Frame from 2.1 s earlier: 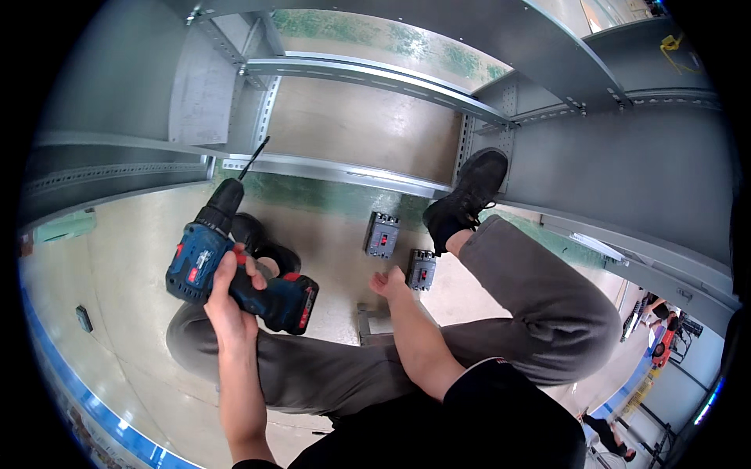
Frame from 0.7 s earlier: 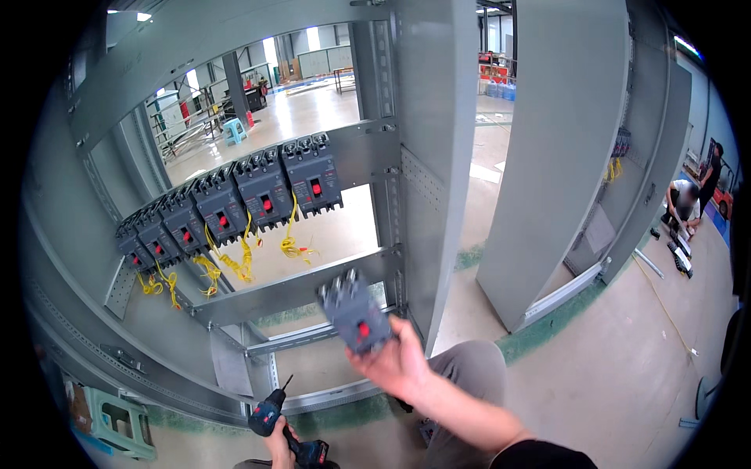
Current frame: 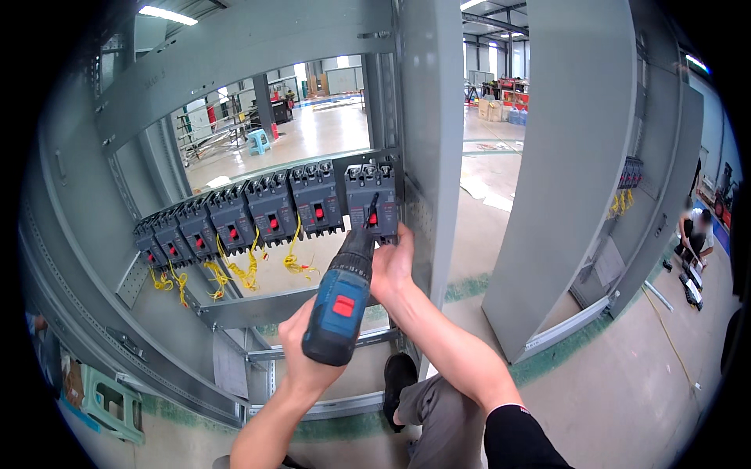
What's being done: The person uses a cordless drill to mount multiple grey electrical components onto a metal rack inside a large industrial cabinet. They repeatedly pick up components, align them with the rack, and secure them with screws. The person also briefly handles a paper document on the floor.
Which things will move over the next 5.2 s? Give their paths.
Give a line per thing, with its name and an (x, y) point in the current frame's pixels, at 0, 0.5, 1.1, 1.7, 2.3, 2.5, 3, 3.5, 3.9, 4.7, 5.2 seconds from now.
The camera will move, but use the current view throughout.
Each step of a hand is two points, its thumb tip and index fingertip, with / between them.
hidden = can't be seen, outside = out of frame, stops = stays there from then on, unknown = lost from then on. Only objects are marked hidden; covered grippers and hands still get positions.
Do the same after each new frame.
blue cordless drill: (341, 303) (370, 265) (388, 260) (383, 256) (390, 243) (388, 242) (366, 326) (368, 314) (366, 312) (371, 308) (381, 302)
grey circuit breaker with red switch: (372, 203) (362, 187) (363, 186) (356, 186) (358, 182) (358, 181) (356, 192) stops
left hand: (348, 317)/(341, 307) (373, 289)/(352, 258) (382, 284)/(368, 259) (388, 280)/(361, 258) (386, 272)/(367, 248) (385, 271)/(366, 247) (370, 338)/(359, 331) (373, 328)/(359, 316) (371, 324)/(358, 317) (374, 326)/(357, 305) (389, 322)/(362, 304)
right hand: (396, 221)/(371, 218) (392, 205)/(362, 206) (388, 214)/(368, 215) (378, 201)/(364, 202) (385, 203)/(352, 220) (397, 196)/(354, 216) (390, 197)/(360, 198) stops

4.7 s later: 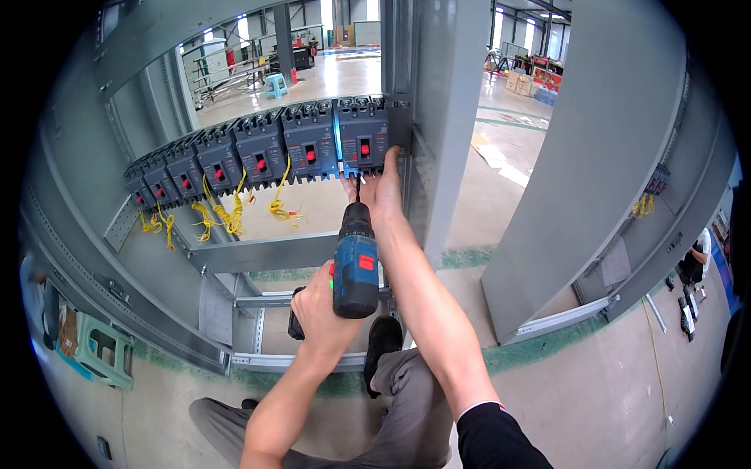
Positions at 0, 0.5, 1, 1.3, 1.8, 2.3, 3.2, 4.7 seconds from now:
blue cordless drill: (357, 267) (368, 262) (365, 256) (359, 270) (373, 216) (388, 205) (394, 181) (285, 394)
left hand: (357, 288)/(341, 263) (374, 286)/(346, 262) (370, 282)/(350, 256) (365, 288)/(348, 272) (368, 237)/(356, 211) (381, 235)/(359, 201) (396, 216)/(363, 202) (293, 397)/(291, 406)
right hand: (398, 145)/(365, 143) (400, 145)/(363, 144) (402, 146)/(366, 145) (400, 154)/(365, 149) (396, 154)/(365, 155) (402, 160)/(365, 165) (390, 160)/(360, 166) (420, 157)/(399, 158)

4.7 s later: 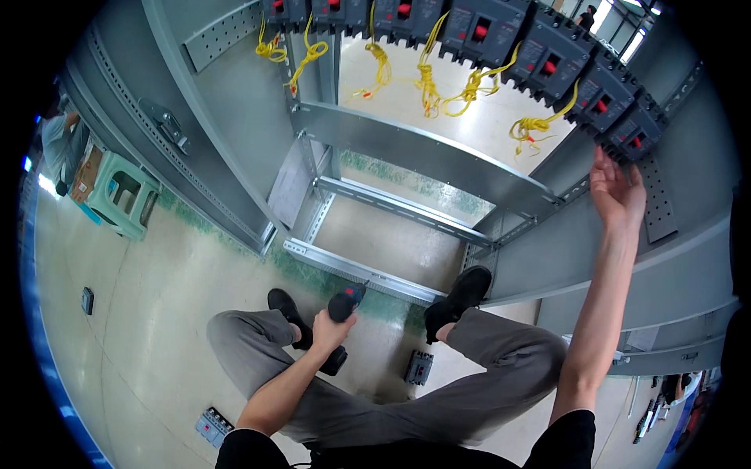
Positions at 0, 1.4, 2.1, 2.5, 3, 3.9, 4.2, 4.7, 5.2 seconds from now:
blue cordless drill: (344, 307) (311, 301) (298, 307) (314, 307) (301, 299) (281, 221) (287, 216) (296, 202) (282, 205)
grey circuit breaker with red switch: (419, 367) (418, 374) (358, 329) (360, 326) (357, 314) (322, 135) (318, 135) (319, 138) (315, 133)
left hand: (354, 315)/(343, 321) (328, 303)/(324, 308) (315, 308)/(314, 312) (329, 309)/(326, 313) (313, 301)/(311, 303) (296, 228)/(290, 226) (302, 227)/(292, 219) (310, 216)/(300, 210) (298, 211)/(293, 210)
right hand: (632, 164)/(613, 147) (406, 364)/(433, 364) (382, 336)/(373, 349) (376, 324)/(365, 328) (370, 302)/(354, 308) (357, 154)/(332, 147) (355, 158)/(329, 154) (351, 160)/(324, 159) (351, 144)/(322, 144)

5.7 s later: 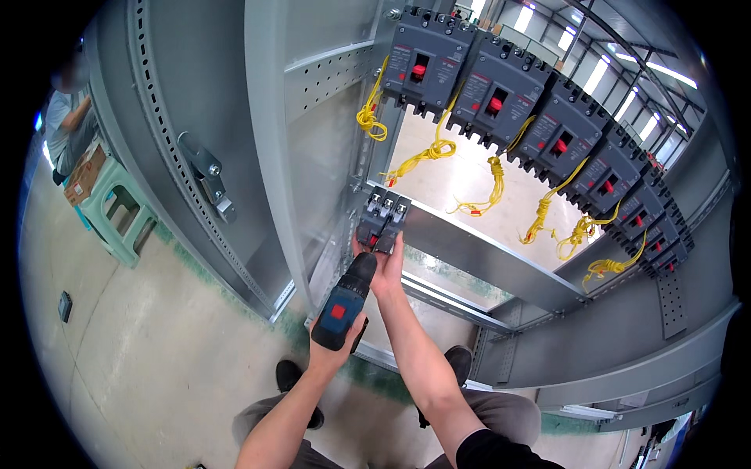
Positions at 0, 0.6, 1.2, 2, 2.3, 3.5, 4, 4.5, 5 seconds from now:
blue cordless drill: (343, 310) (340, 316) (340, 315) (341, 317) (341, 316) (338, 308) (334, 316) (323, 318) (318, 316)
left hand: (363, 316)/(357, 312) (359, 320)/(351, 319) (361, 321)/(353, 318) (362, 322)/(354, 318) (361, 321)/(352, 317) (355, 316)/(349, 313) (355, 324)/(347, 320) (342, 319)/(347, 319) (337, 317)/(344, 318)

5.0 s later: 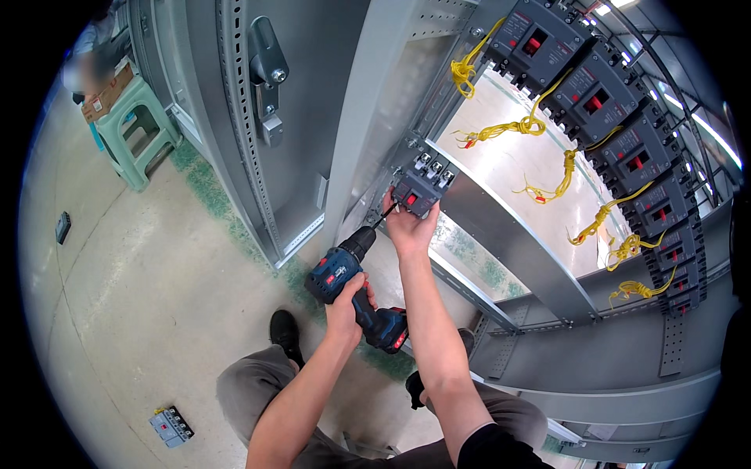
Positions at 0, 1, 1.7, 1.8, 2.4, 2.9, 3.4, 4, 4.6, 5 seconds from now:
blue cordless drill: (339, 271) (343, 272) (342, 272) (343, 272) (343, 271) (346, 270) (345, 269) (348, 269) (337, 268) (361, 257)
left hand: (360, 275)/(365, 277) (364, 276)/(370, 279) (364, 276)/(369, 279) (365, 276)/(370, 279) (365, 274)/(370, 281) (366, 275)/(369, 281) (368, 272)/(371, 279) (372, 271)/(375, 278) (363, 277)/(369, 277) (387, 264)/(392, 264)
right hand: (438, 195)/(413, 182) (438, 195)/(413, 182) (437, 194)/(416, 182) (437, 195)/(415, 182) (436, 196)/(411, 182) (438, 196)/(413, 183) (439, 196)/(413, 182) (439, 195)/(413, 181) (407, 222)/(392, 223) (412, 281)/(412, 276)

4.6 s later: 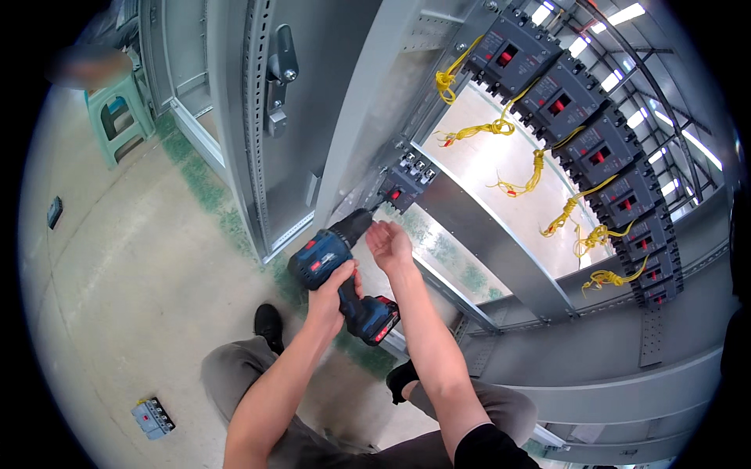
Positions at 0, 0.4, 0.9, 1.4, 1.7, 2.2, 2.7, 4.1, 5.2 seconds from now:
blue cordless drill: (326, 256) (349, 246) (353, 246) (361, 236) (375, 221) (365, 224) (293, 283) (315, 324) (439, 360)
left hand: (350, 264)/(355, 266) (373, 253)/(378, 254) (378, 253)/(380, 258) (383, 245)/(380, 254) (394, 225)/(397, 235) (387, 233)/(383, 240) (317, 291)/(313, 296) (335, 335)/(331, 340) (439, 376)/(433, 376)
right hand: (392, 221)/(378, 221) (395, 275)/(396, 272) (421, 327)/(417, 320) (418, 325)/(413, 319) (429, 310)/(426, 308) (440, 300)/(440, 303) (588, 396)/(639, 265) unknown

